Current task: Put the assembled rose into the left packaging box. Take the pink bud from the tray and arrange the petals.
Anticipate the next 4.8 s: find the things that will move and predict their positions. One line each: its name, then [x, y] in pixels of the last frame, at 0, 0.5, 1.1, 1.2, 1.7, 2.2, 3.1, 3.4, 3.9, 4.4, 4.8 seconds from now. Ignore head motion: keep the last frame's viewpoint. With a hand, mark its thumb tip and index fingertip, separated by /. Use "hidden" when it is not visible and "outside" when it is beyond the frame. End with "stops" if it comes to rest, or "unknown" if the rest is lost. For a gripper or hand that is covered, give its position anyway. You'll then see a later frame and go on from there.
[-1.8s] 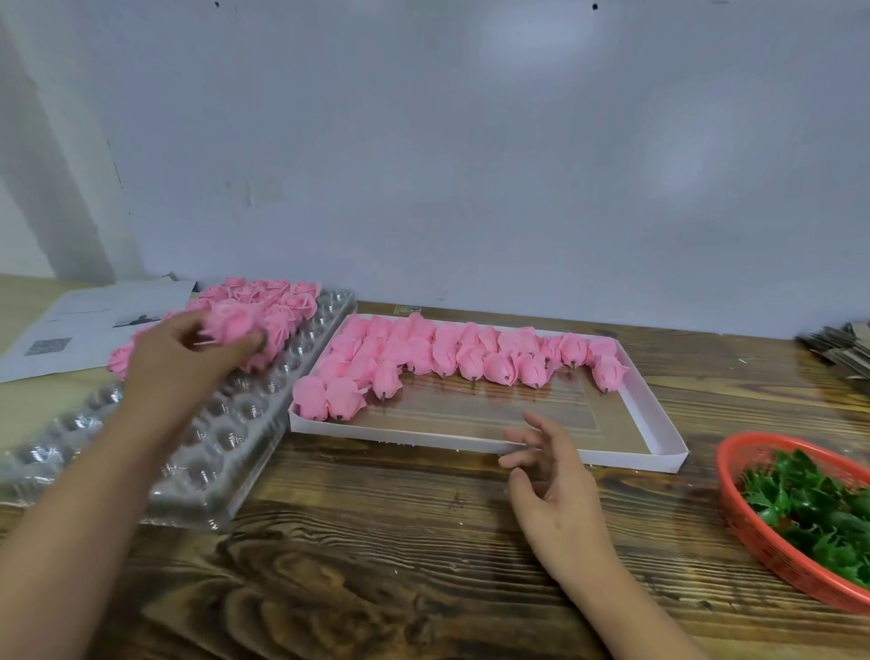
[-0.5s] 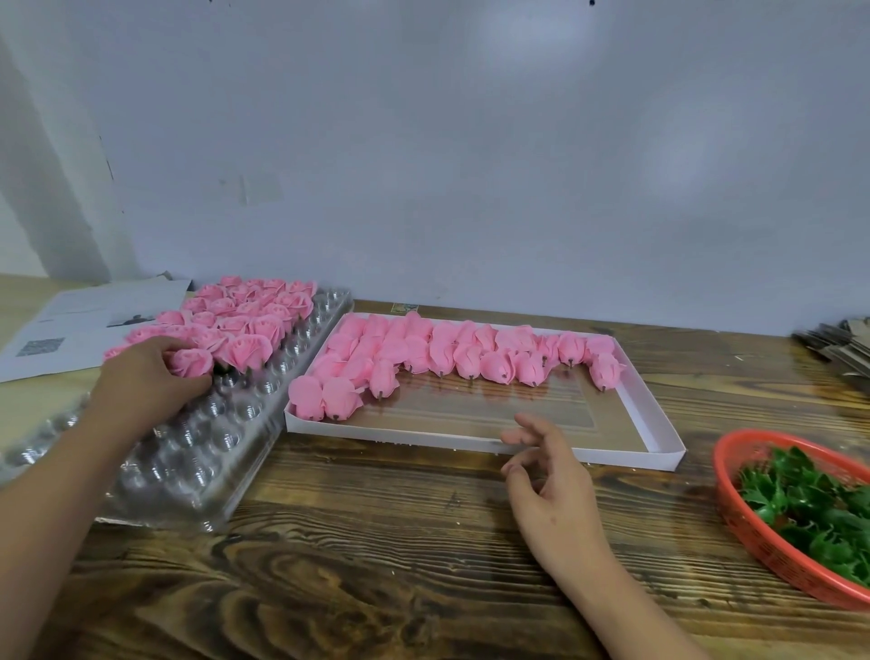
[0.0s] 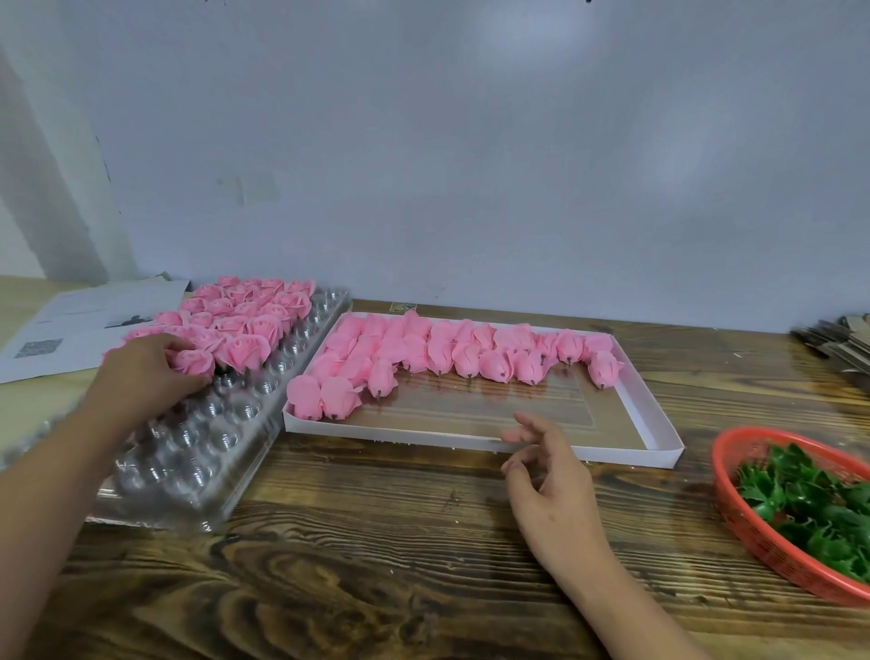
pink rose bud: [527, 367] [527, 367] [527, 367] [527, 367] [527, 367] [527, 367] [529, 371] [559, 377] [498, 388] [472, 419] [448, 413]
left hand: [211, 379]/[190, 353] [210, 376]/[190, 350] [202, 365]/[193, 335] [220, 355]/[216, 331] [422, 448]/[425, 444] [430, 458]/[431, 463] [428, 451]/[432, 454] [428, 454]/[429, 459] [524, 408]/[523, 406] [515, 434]/[523, 416] [498, 400]/[500, 408]
right hand: [510, 463]/[510, 418] [512, 463]/[510, 417] [511, 465]/[511, 420] [511, 467]/[509, 423] [516, 447]/[516, 419] [534, 380]/[549, 391] [534, 370]/[538, 396] [557, 376]/[565, 394] [493, 410]/[473, 404] [472, 452]/[459, 444] [448, 460]/[468, 415]

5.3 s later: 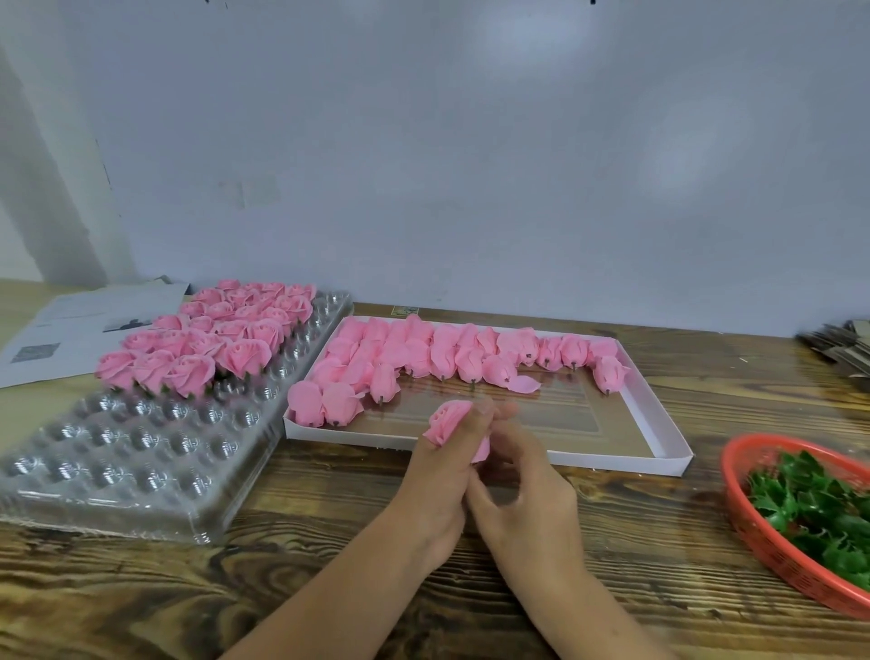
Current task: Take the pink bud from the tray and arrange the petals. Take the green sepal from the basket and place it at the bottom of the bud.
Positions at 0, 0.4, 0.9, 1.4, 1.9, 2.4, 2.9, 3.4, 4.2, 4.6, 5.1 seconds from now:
pink rose bud: [455, 427] [452, 430] [452, 428] [455, 430] [469, 435] [475, 441] [479, 431] [489, 468] [492, 456] [487, 450] [485, 449]
left hand: [490, 398]/[514, 405] [486, 393]/[508, 403] [513, 425]/[522, 411] [508, 425]/[503, 435] [534, 429]/[519, 433] [530, 455]/[515, 420] [524, 435]/[516, 400] [505, 484]/[512, 453] [498, 468]/[506, 441] [492, 464]/[498, 436] [490, 461]/[493, 431]
right hand: [455, 473]/[479, 420] [458, 467]/[464, 427] [466, 468]/[450, 425] [463, 465]/[446, 425] [473, 458]/[444, 434] [479, 468]/[449, 443] [492, 445]/[456, 422] [494, 461]/[472, 460] [501, 431]/[480, 453] [706, 446]/[699, 438] [790, 501]/[755, 468]

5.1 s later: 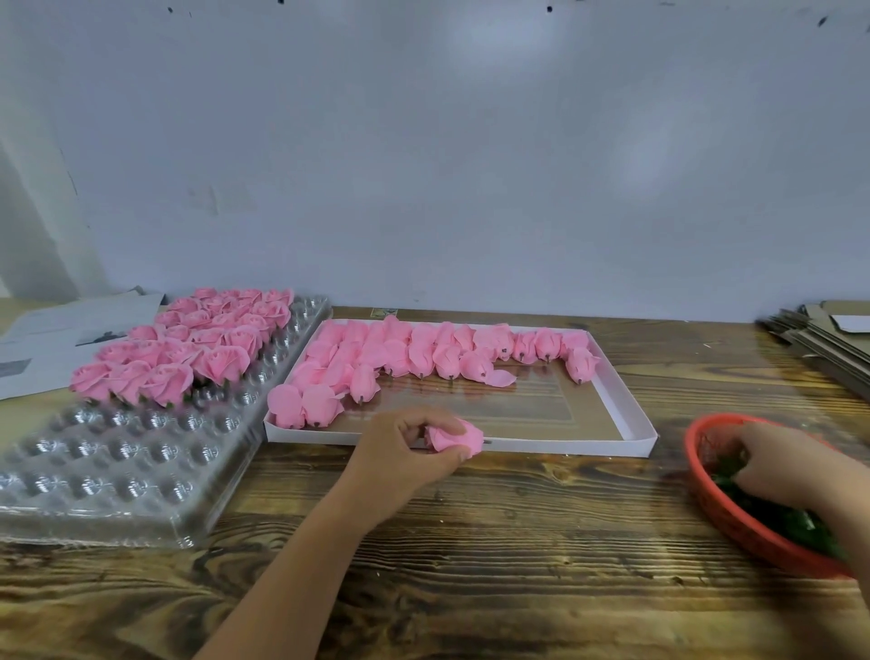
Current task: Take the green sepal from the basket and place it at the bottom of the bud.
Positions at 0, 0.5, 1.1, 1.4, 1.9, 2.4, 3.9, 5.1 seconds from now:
right hand: [746, 474]/[716, 446] [737, 477]/[741, 462] [733, 442]/[759, 451] [737, 440]/[762, 436] [740, 448]/[764, 442] [737, 424]/[756, 441] [758, 462]/[753, 417] [815, 500]/[787, 475]

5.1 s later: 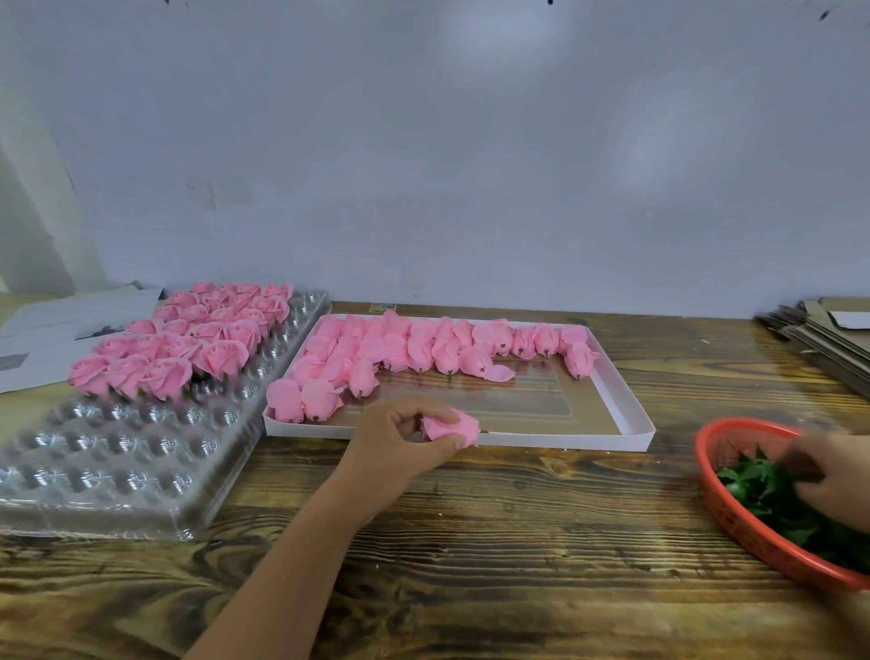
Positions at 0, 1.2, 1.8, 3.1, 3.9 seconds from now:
right hand: [812, 494]/[784, 470] [769, 442]/[750, 431] [811, 449]/[772, 424] [772, 457]/[770, 431] [771, 418]/[752, 418]

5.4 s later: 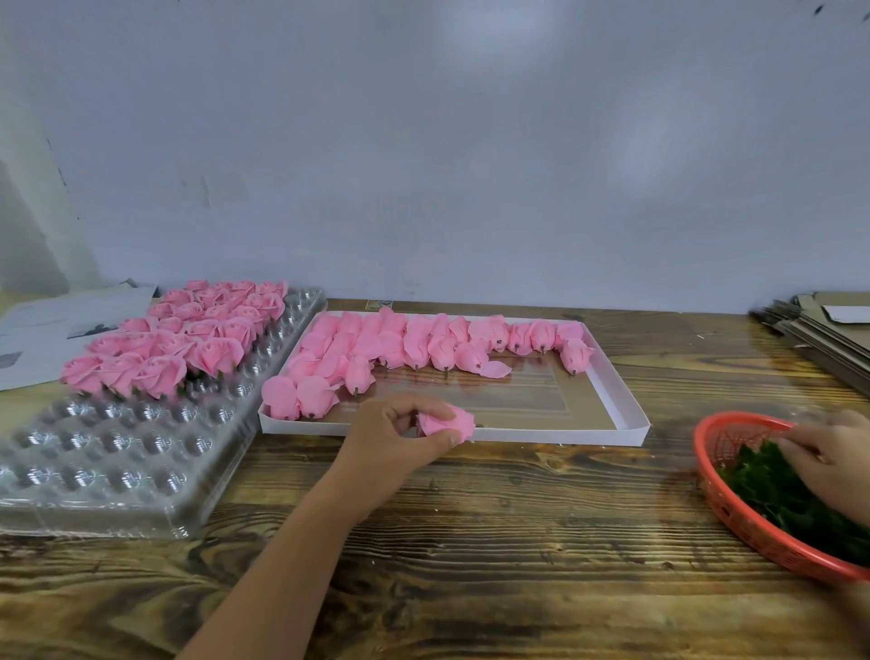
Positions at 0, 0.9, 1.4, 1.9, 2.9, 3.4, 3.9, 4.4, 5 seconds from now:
green plastic sepal: hidden hidden [753, 389] [510, 452] [489, 468] [502, 466] [507, 441] [495, 433] [493, 436]

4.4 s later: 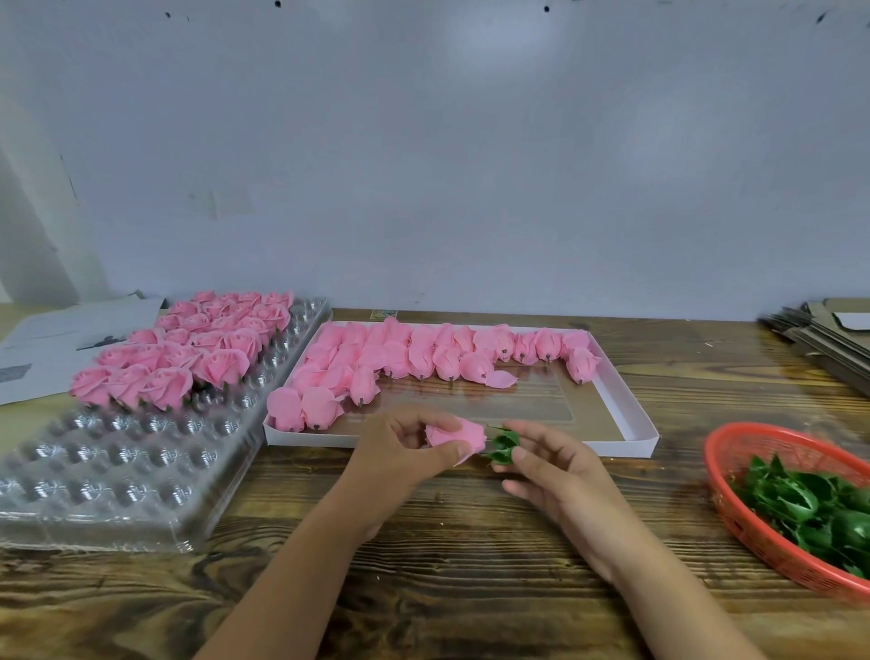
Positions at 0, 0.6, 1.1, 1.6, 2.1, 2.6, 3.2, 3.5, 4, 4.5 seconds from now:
left hand: [469, 447]/[465, 423] [477, 457]/[477, 431] [479, 458]/[480, 432] [483, 461]/[480, 434] [486, 456]/[477, 429] [490, 460]/[478, 433] [485, 463]/[477, 430] [484, 463]/[477, 436] [485, 455]/[477, 429] [483, 464]/[478, 436]
right hand: [511, 455]/[500, 425] [500, 462]/[496, 432] [502, 458]/[491, 434] [502, 457]/[490, 439] [496, 470]/[497, 434] [499, 467]/[491, 438] [495, 472]/[493, 438] [491, 474]/[492, 435] [498, 465]/[494, 438] [499, 464]/[496, 457]

